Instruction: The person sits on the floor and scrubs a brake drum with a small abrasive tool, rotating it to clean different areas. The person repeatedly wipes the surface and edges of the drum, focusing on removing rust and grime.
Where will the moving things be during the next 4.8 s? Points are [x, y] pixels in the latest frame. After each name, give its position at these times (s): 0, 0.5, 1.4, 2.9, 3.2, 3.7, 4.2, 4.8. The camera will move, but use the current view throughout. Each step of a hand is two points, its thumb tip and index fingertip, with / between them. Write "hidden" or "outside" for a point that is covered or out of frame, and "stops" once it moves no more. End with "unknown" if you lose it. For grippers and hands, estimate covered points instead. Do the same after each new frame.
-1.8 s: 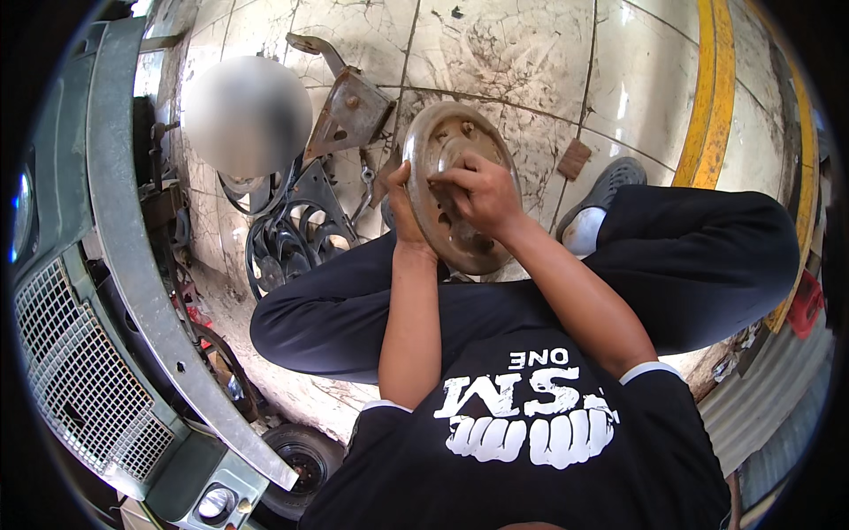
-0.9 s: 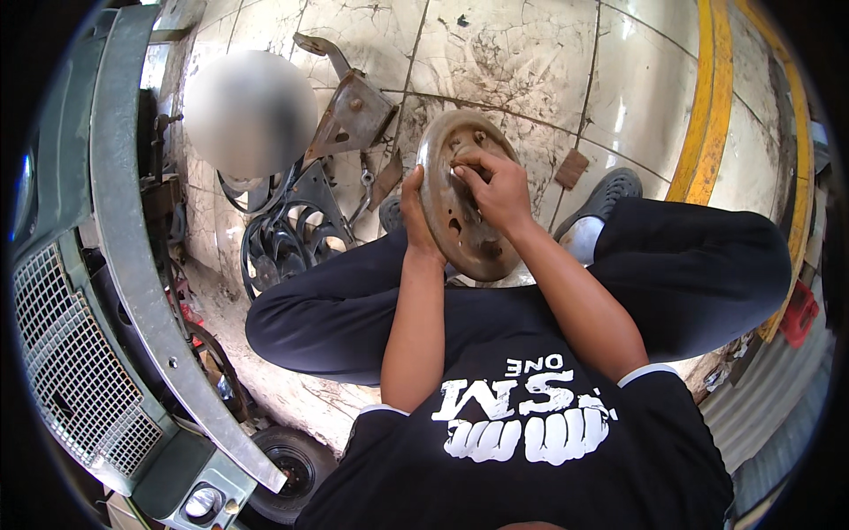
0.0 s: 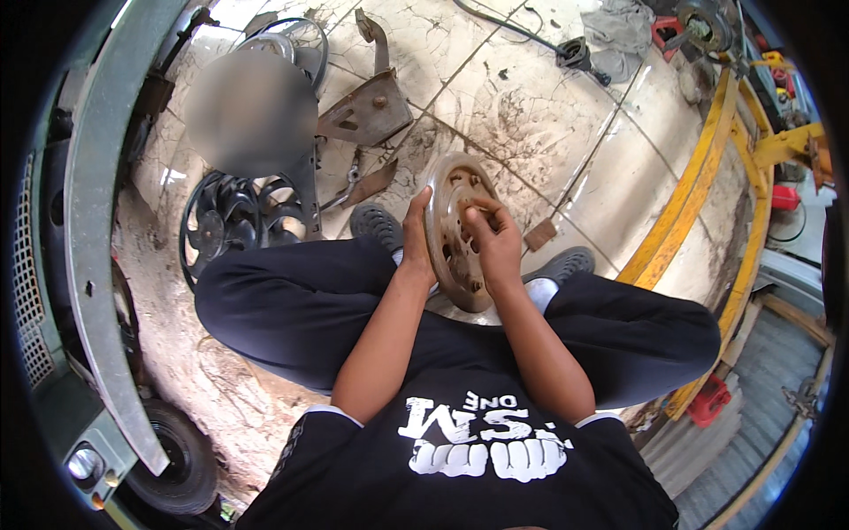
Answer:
rusty round metal brake plate: [463, 233] [489, 222] [492, 218] [459, 233] [458, 236] [462, 233] [469, 222] [477, 229]
folded brown sandpaper: [471, 215] [585, 216] [584, 224] [444, 250] [441, 254] [444, 231] [456, 232] [488, 237]
left hand: [424, 188]/[461, 190] [496, 208]/[497, 196] [496, 183]/[502, 193] [412, 213]/[448, 207] [408, 213]/[447, 211] [408, 209]/[445, 211] [426, 190]/[455, 196] [458, 194]/[480, 192]
right hand: [470, 211]/[472, 202] [606, 201]/[586, 183] [600, 203]/[588, 193] [443, 242]/[444, 236] [439, 247]/[440, 240] [436, 231]/[441, 225] [447, 236]/[453, 218] [480, 241]/[481, 229]

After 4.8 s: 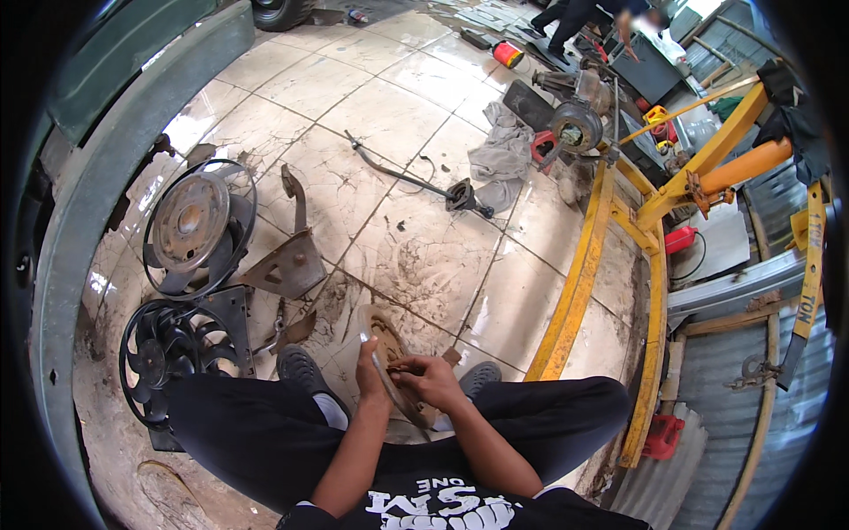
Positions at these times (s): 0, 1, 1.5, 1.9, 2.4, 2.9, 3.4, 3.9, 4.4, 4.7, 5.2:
rusty round metal brake plate: [391, 366] [374, 362] stops
folded brown sandpaper: [402, 371] [370, 379] [369, 358] [365, 379] [365, 377] [361, 373] [362, 362] [371, 377] [409, 366] [430, 369] [434, 367]
left hand: [372, 339]/[390, 334] [339, 332]/[365, 333] [339, 329]/[363, 327] [338, 337]/[365, 336] [334, 336]/[367, 331] [331, 338]/[361, 332] [336, 336]/[366, 330] [332, 333]/[364, 328] [344, 334]/[377, 337] [352, 333]/[384, 337] [364, 340]/[381, 344]
right hand: [395, 375]/[395, 365] [360, 378]/[364, 372] [362, 348]/[369, 346] [359, 368]/[362, 366] [357, 363]/[362, 362] [353, 357]/[360, 355] [356, 353]/[362, 352] [361, 363]/[369, 365] [400, 345]/[402, 341] [426, 349]/[421, 342] [436, 347]/[425, 331]

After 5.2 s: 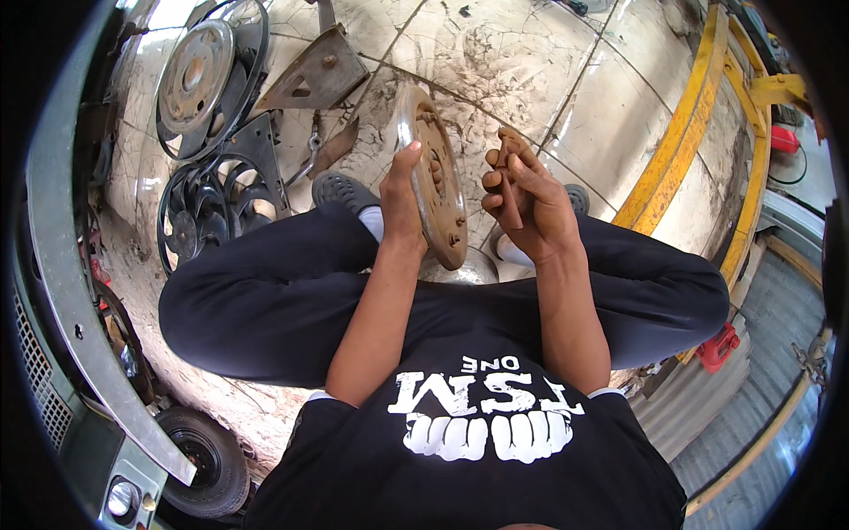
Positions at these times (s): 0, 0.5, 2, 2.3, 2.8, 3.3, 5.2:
rusty round metal brake plate: [432, 176] [436, 172] [405, 183] [403, 183] [405, 182] [407, 190] [423, 184]
folded brown sandpaper: [509, 185] [496, 174] hidden hidden hidden hidden hidden
left hand: [412, 145]/[439, 151] [426, 133]/[445, 138] [342, 159]/[388, 150] [339, 167]/[379, 151] [341, 164]/[383, 149] [345, 173]/[383, 156] [362, 163]/[409, 154]
right hand: [515, 157]/[499, 134] [500, 151]/[485, 143] [403, 219]/[378, 200] [404, 212]/[377, 190] [405, 224]/[377, 199] [416, 233]/[380, 207] [390, 259]/[389, 187]

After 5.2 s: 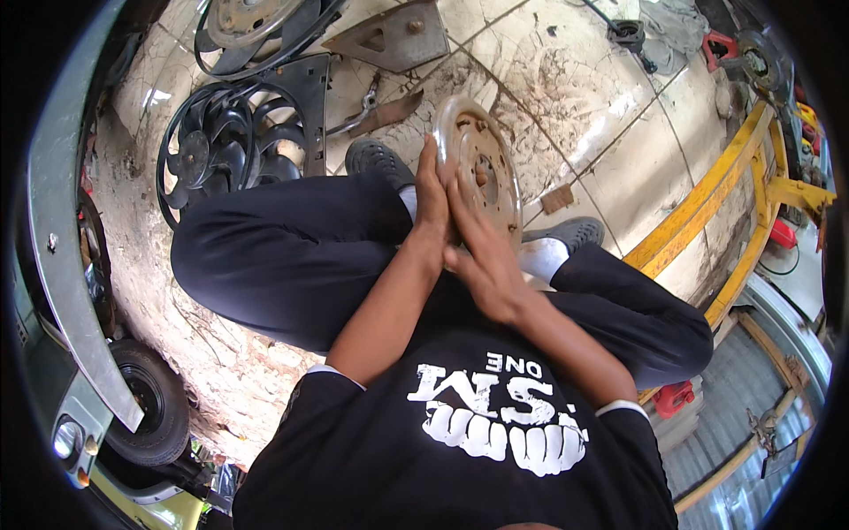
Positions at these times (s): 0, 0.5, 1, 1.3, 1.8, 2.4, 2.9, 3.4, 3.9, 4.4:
rusty round metal brake plate: [479, 179] [480, 180] [484, 185] [493, 184] [509, 166] [516, 169] [468, 178] [474, 176] [507, 183] [510, 188]
folded brown sandpaper: hidden hidden [467, 110] [501, 147] [550, 132] [552, 139] [508, 154] [518, 165] [556, 158] [547, 168]
left hand: [428, 140]/[470, 145] [430, 145]/[471, 141] [438, 142]/[473, 138] [456, 139]/[491, 134] [511, 164]/[511, 146] [505, 109]/[494, 124] [455, 86]/[485, 102] [477, 114]/[498, 139] [516, 128]/[514, 124] [528, 134]/[502, 126]
right hand: [447, 245]/[459, 174] [446, 236]/[455, 160] [462, 169]/[465, 121] [476, 166]/[487, 129] [561, 130]/[549, 124] [551, 143]/[550, 147] [512, 156]/[515, 148] [507, 161]/[512, 152] [563, 140]/[563, 136] [546, 158]/[549, 154]

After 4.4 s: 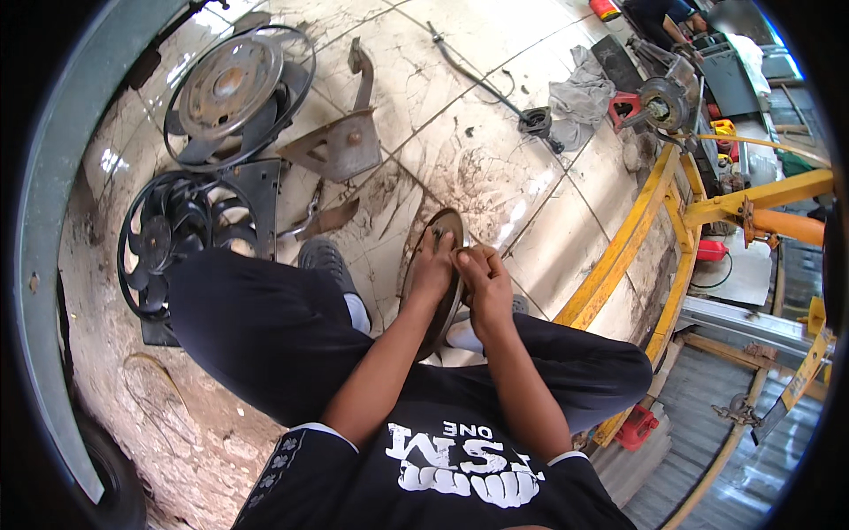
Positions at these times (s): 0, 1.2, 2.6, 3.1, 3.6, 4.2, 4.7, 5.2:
rusty round metal brake plate: [438, 281] [442, 266] [406, 266] [414, 278] [410, 274] [419, 267] [421, 273] [434, 276]
folded brown sandpaper: [466, 260] [472, 251] [448, 227] [455, 218] [439, 253] [474, 233] [474, 233] [459, 256]
left hand: [448, 232]/[427, 227] [450, 270]/[443, 234] [392, 227]/[413, 239] [421, 239]/[429, 251] [404, 227]/[424, 233] [425, 244]/[415, 232] [419, 238]/[411, 209] [447, 230]/[442, 210]
right hand: [463, 252]/[467, 248] [477, 236]/[481, 241] [453, 228]/[447, 215] [448, 230]/[450, 218] [434, 261]/[443, 229] [482, 228]/[473, 218] [485, 222]/[481, 212] [466, 236]/[463, 247]

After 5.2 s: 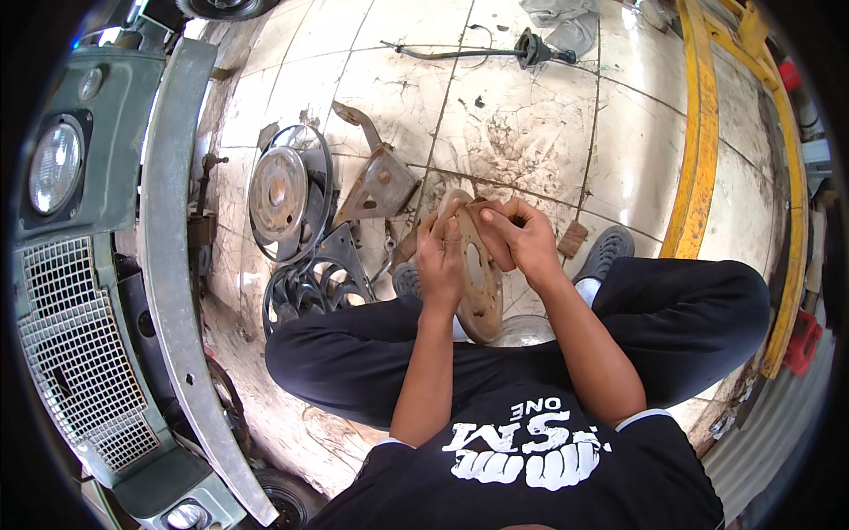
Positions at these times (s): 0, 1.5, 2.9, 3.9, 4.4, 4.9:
rusty round metal brake plate: [471, 265] [472, 263] [473, 251] [475, 243] [463, 238] [458, 238]
folded brown sandpaper: [491, 235] [491, 233] [491, 222] [508, 217] [508, 231] [507, 231]
left hand: [456, 221]/[455, 202] [483, 227]/[477, 224] [475, 220]/[481, 218] [489, 225]/[483, 221] [483, 233]/[476, 231] [478, 234]/[472, 228]
right hand: [484, 214]/[494, 224] [493, 221]/[493, 208] [499, 236]/[498, 229] [508, 218]/[513, 208] [493, 238]/[493, 217] [490, 237]/[487, 220]

